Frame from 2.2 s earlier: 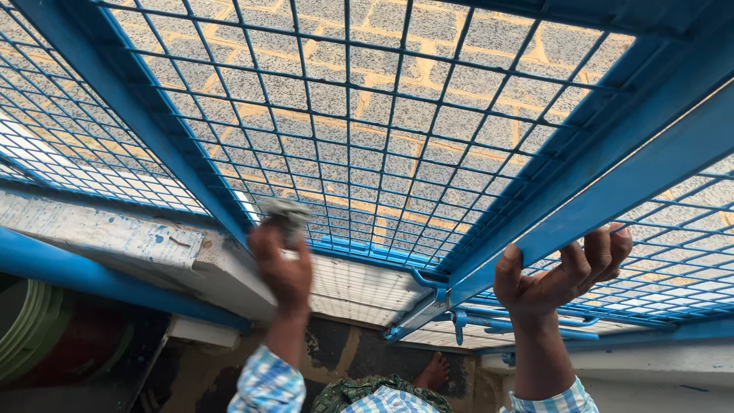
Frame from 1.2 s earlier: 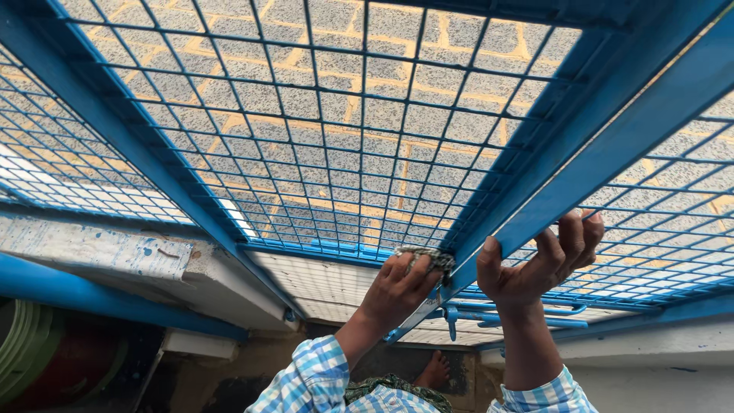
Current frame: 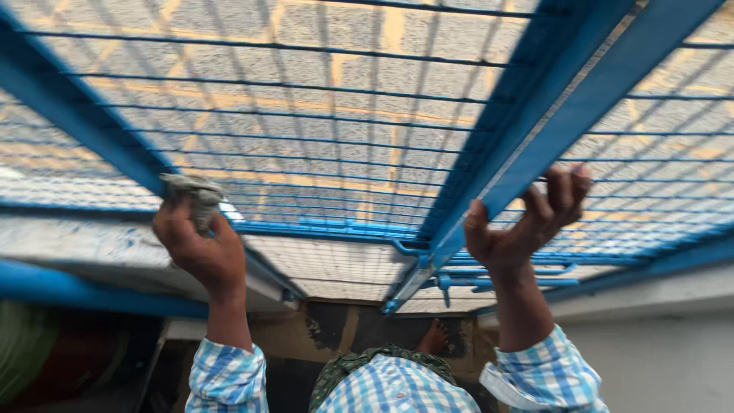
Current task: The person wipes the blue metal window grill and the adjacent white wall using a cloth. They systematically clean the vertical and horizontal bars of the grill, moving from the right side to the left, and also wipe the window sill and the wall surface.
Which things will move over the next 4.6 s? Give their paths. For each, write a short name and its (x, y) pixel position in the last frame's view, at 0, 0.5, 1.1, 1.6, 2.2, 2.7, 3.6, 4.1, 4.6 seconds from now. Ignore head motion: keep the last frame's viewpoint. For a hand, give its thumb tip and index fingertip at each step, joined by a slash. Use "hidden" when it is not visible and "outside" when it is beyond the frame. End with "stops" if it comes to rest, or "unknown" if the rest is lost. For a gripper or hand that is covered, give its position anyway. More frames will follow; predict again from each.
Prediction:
green checkered cloth: (197, 196) (179, 181) (370, 211) (262, 210) (332, 230) (307, 266) (373, 225) (385, 225) (252, 221)
left hand: (213, 216)/(191, 202) (205, 192)/(175, 181) (365, 230)/(367, 220) (261, 222)/(261, 217) (327, 247)/(327, 230) (293, 280)/(304, 258) (293, 254)/(291, 224) (266, 251)/(256, 221) (249, 245)/(255, 224)
right hand: (474, 204)/(520, 178) (478, 205)/(518, 177) (472, 203)/(518, 172) (478, 192)/(526, 163) (473, 206)/(529, 187) (309, 290)/(328, 254) (362, 235)/(380, 227) (370, 226)/(390, 226) (248, 234)/(251, 219)

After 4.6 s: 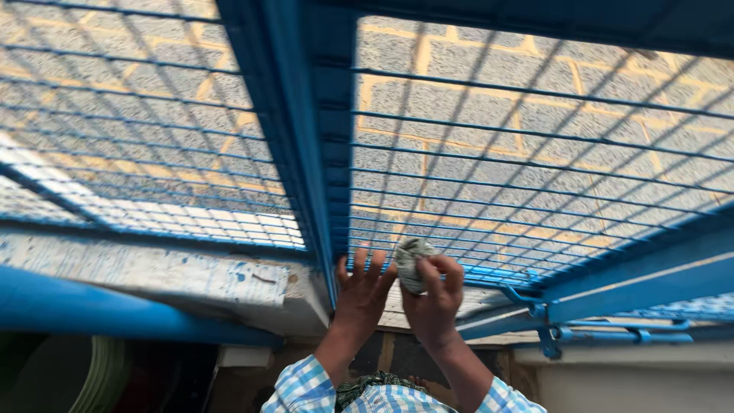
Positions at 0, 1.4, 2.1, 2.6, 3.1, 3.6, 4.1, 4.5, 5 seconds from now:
green checkered cloth: (412, 262) (531, 261) (484, 274) (508, 259) (610, 256) (405, 229) (372, 241) (543, 266) (512, 275)
left hand: (381, 281)/(396, 261) (398, 272)/(397, 250) (394, 268)/(396, 256) (390, 268)/(393, 256) (392, 269)/(396, 254) (380, 277)/(383, 261) (388, 282)/(387, 256) (397, 276)/(397, 252) (389, 274)/(393, 256)
right hand: (402, 274)/(417, 262) (537, 277)/(535, 261) (482, 286)/(499, 272) (496, 268)/(519, 253) (582, 256)/(628, 252) (384, 249)/(405, 228) (366, 262)/(368, 243) (546, 272)/(548, 260) (516, 286)/(530, 273)

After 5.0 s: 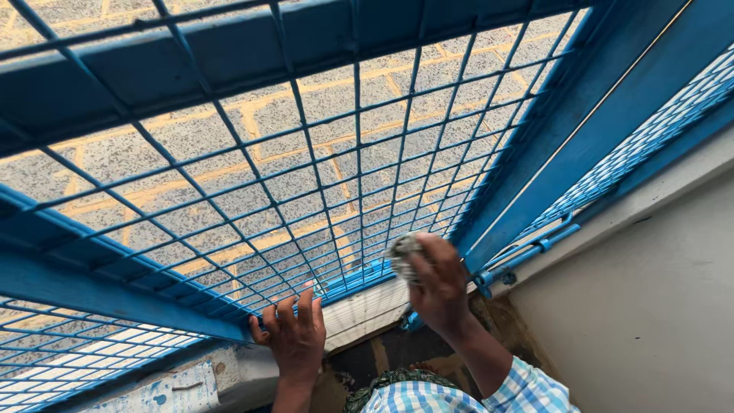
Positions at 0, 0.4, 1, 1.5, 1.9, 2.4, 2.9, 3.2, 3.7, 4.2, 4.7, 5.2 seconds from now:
green checkered cloth: (405, 257) (478, 186) (234, 285) (324, 264) (473, 210) (490, 208) (449, 193) (325, 244) (164, 327) (190, 331) (262, 269) (486, 199)
left hand: (318, 305)/(309, 289) (319, 307)/(306, 289) (316, 320)/(304, 293) (317, 320)/(305, 294) (324, 319)/(306, 291) (325, 315)/(304, 293) (320, 338)/(301, 309) (289, 362)/(276, 340) (227, 361)/(153, 366) (213, 350)/(146, 341) (219, 342)/(145, 339) (218, 340)/(139, 338)
right hand: (414, 264)/(416, 249) (467, 188)/(499, 165) (238, 297)/(228, 279) (325, 267)/(316, 262) (463, 221)/(482, 197) (466, 224)/(499, 198) (435, 207)/(475, 178) (314, 263)/(339, 231) (180, 341)/(149, 332) (192, 350)/(166, 363) (277, 275)/(247, 279) (480, 222)/(503, 187)

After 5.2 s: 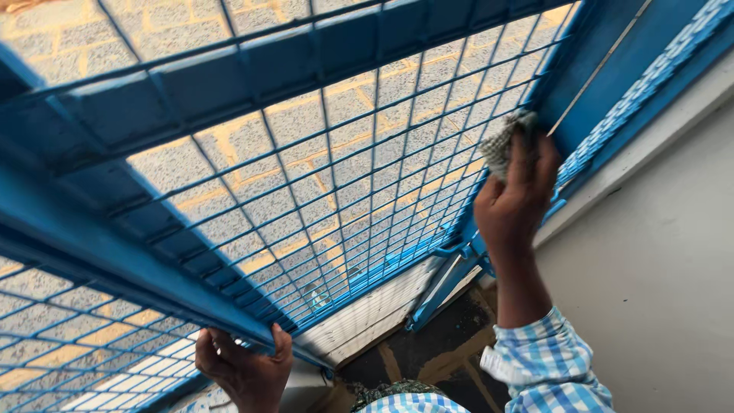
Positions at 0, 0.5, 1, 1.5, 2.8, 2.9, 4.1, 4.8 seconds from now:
green checkered cloth: (505, 143) (541, 132) (401, 175) (177, 293) (522, 39) (481, 53) (410, 248) (382, 278)
right hand: (501, 166)/(519, 127) (515, 147)/(559, 116) (394, 198)/(419, 156) (184, 312)/(151, 306) (501, 66)/(535, 11) (457, 78)/(493, 24) (415, 247)/(422, 233) (377, 296)/(384, 270)

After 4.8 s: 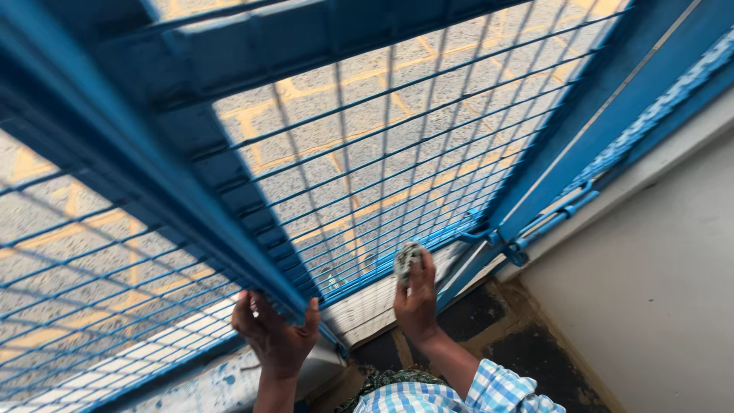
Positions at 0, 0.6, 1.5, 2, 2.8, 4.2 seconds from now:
green checkered cloth: (407, 262) (329, 288) (317, 274) (395, 256) (413, 96) (432, 150)
left hand: (314, 303)/(254, 292) (312, 309)/(269, 291) (310, 306)/(266, 288) (312, 304)/(266, 286) (309, 310)/(262, 292) (368, 306)/(361, 280)
right hand: (401, 278)/(410, 254) (343, 296)/(330, 292) (315, 294)/(303, 285) (397, 267)/(391, 264) (438, 123)/(438, 91) (444, 161)/(446, 134)

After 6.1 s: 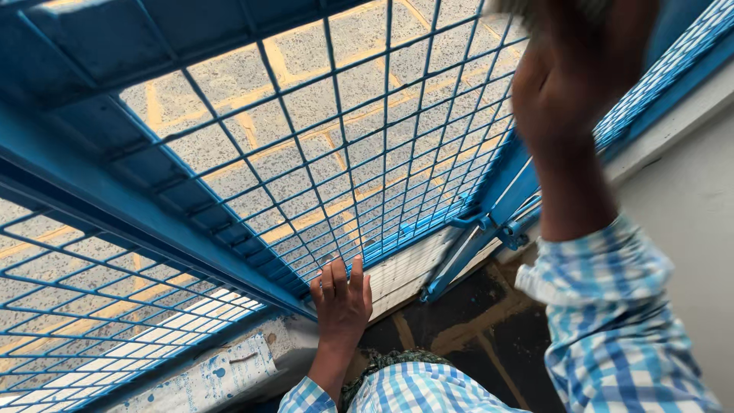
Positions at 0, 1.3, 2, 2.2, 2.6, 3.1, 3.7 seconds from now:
green checkered cloth: (522, 11) (525, 34) (461, 210) (577, 90) (515, 139) (475, 212) (323, 305)
left hand: (368, 280)/(358, 258) (366, 279)/(356, 257) (365, 274)/(355, 256) (365, 275)/(356, 258) (368, 279)/(360, 256) (377, 298)/(358, 263) (360, 345)/(340, 327)
right hand: (529, 19)/outside (566, 60)/(564, 1) (471, 211)/(470, 194) (575, 111)/(617, 82) (516, 146)/(533, 123) (465, 221)/(485, 203) (329, 307)/(327, 290)

